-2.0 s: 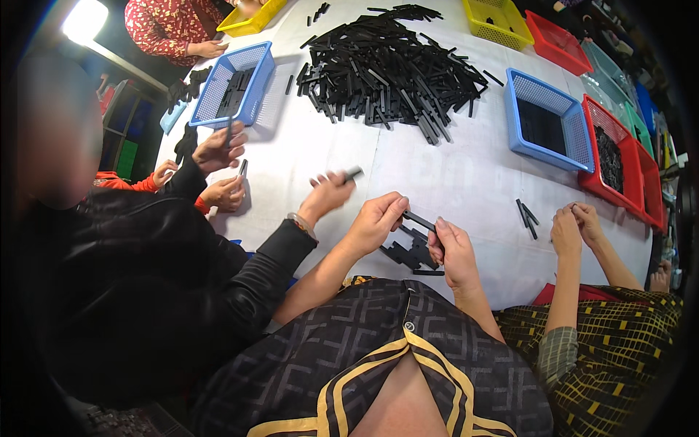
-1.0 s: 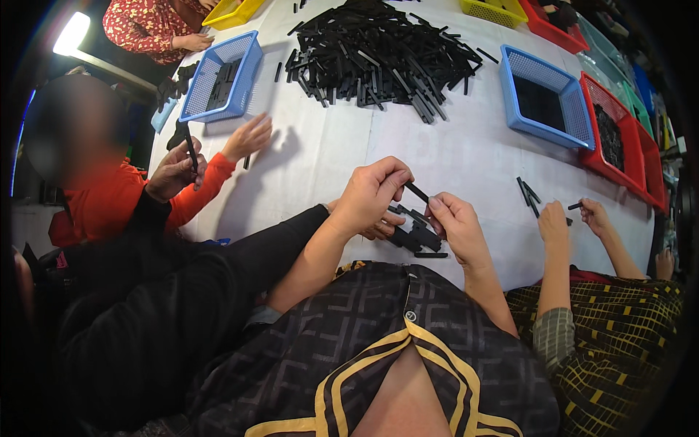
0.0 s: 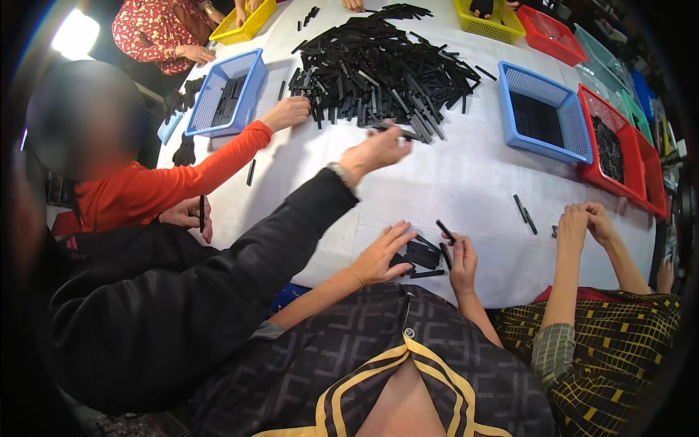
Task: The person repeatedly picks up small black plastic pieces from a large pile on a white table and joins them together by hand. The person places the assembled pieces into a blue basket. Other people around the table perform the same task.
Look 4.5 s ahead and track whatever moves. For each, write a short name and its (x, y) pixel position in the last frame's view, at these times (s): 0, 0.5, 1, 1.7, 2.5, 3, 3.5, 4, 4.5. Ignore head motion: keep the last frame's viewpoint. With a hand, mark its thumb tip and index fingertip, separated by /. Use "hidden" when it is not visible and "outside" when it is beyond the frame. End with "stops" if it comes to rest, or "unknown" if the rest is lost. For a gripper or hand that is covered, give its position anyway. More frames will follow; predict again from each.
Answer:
black plastic stick: (446, 232) (456, 244) (448, 252) (438, 250) (434, 238) (434, 236) (435, 229) (493, 189) (523, 182)
left hand: (410, 265)/(414, 230) (441, 253)/(435, 245) (430, 238)/(437, 242) (410, 247)/(414, 227) (424, 227)/(429, 226) (426, 224)/(430, 221) (428, 220)/(434, 216) (410, 165)/(407, 167) (412, 113)/(401, 120)
right hand: (458, 240)/(450, 244) (467, 244)/(461, 264) (456, 256)/(450, 271) (438, 265)/(448, 256) (434, 244)/(428, 254) (429, 243)/(425, 258) (427, 236)/(422, 252) (496, 204)/(490, 215) (527, 194)/(530, 195)

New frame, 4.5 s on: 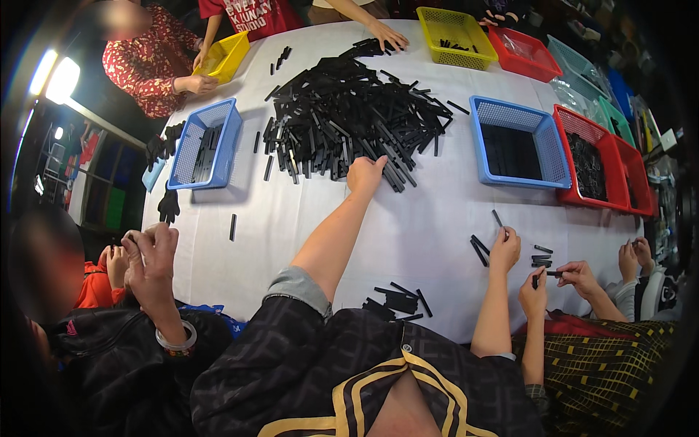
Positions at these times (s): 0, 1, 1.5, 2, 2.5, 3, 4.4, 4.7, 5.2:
black plastic stick: hidden (410, 262) (397, 263) (401, 269) (412, 280) (405, 285) (392, 294) (389, 291) (391, 297)
left hand: (382, 161)/(373, 169) (413, 246)/(408, 252) (393, 239)/(389, 251) (391, 250)/(390, 260) (410, 268)/(409, 271) (391, 252)/(399, 275) (387, 267)/(380, 285) (377, 262)/(371, 280) (378, 271)/(381, 281)
right hand: (503, 230)/(507, 230) (414, 270)/(407, 282) (407, 276)/(402, 290) (410, 280)/(409, 290) (418, 289)/(407, 294) (417, 300)/(410, 305) (406, 305)/(395, 317) stops

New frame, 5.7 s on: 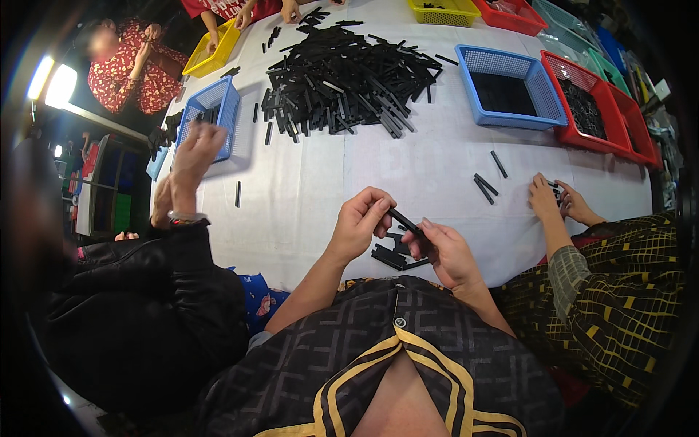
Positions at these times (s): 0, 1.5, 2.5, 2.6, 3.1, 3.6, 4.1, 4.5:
black plastic stick: (405, 222) (404, 228) (432, 216) (446, 209) (518, 166) (515, 171) stops
black plastic stick: hidden hidden hidden hidden hidden (398, 146) (408, 193) (403, 201)
left hand: (387, 200)/(393, 206) (389, 199)/(399, 210) (402, 196)/(406, 205) (399, 192)/(403, 200) (390, 126)/(386, 132) (399, 142)/(396, 149) (408, 172)/(404, 179) (397, 174)/(397, 187)
right hand: (425, 222)/(409, 238) (425, 222)/(409, 245) (438, 219)/(438, 236) (447, 217)/(447, 232) (515, 169)/(520, 170) (496, 164)/(500, 158) (416, 197)/(411, 211) (409, 202)/(405, 217)

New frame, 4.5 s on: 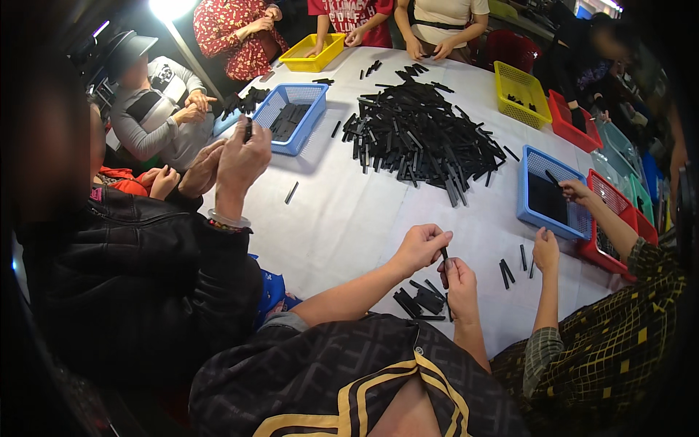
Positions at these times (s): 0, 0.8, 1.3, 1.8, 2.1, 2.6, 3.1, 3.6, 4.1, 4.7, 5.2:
black plastic stick: (444, 258) (439, 271) (442, 268) (442, 263) (443, 267) (441, 269) (440, 273) (435, 271) (435, 269) (434, 273) (433, 277)
left hand: (450, 234)/(444, 245) (446, 254)/(438, 261) (446, 250)/(437, 258) (431, 235)/(435, 245) (432, 240)/(437, 248) (436, 250)/(439, 257) (429, 248)/(434, 256) (437, 263)/(437, 252) (438, 257)/(438, 254) (432, 246)/(434, 256) (434, 252)/(436, 263)
right hand: (449, 261)/(440, 272) (442, 265)/(430, 278) (441, 266)/(432, 278) (463, 274)/(441, 284) (456, 274)/(436, 285) (445, 278)/(436, 292) (436, 286)/(429, 287) (442, 281)/(433, 291) (443, 280)/(437, 291) (444, 283)/(437, 293) (440, 277)/(432, 290)

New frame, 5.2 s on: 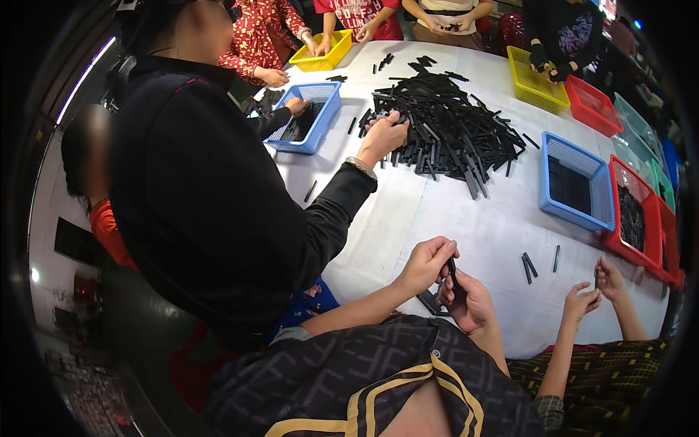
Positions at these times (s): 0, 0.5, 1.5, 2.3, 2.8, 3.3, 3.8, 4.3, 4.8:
black plastic stick: (452, 271) (451, 262) (452, 266) (456, 261) (455, 268) (529, 259) (521, 257) stops
black plastic stick: hidden hidden hidden hidden hidden hidden hidden (482, 196) (468, 251)
left hand: (454, 245)/(456, 257) (444, 235)/(454, 255) (445, 239)/(451, 257) (447, 237)/(457, 258) (456, 239)/(455, 259) (442, 246)/(441, 254) (425, 240)/(423, 239) (425, 238)/(423, 237) (474, 223)/(470, 241)
right hand: (460, 271)/(452, 284) (452, 276)/(446, 283) (461, 273)/(450, 283) (458, 278)/(459, 287) (456, 278)/(458, 286) (525, 268)/(526, 276) (494, 220)/(502, 212) (480, 203)/(478, 208) (471, 254)/(463, 260)

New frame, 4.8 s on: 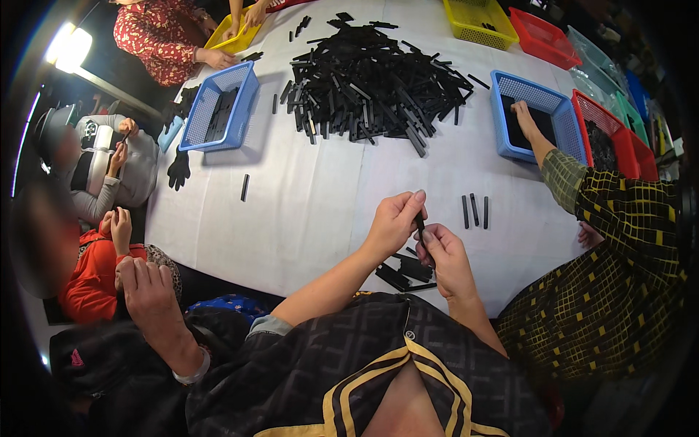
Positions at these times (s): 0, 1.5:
left hand: (422, 196)/(422, 217) (512, 338)/(529, 336)
right hand: (426, 231)/(417, 239) (408, 136)/(414, 156)

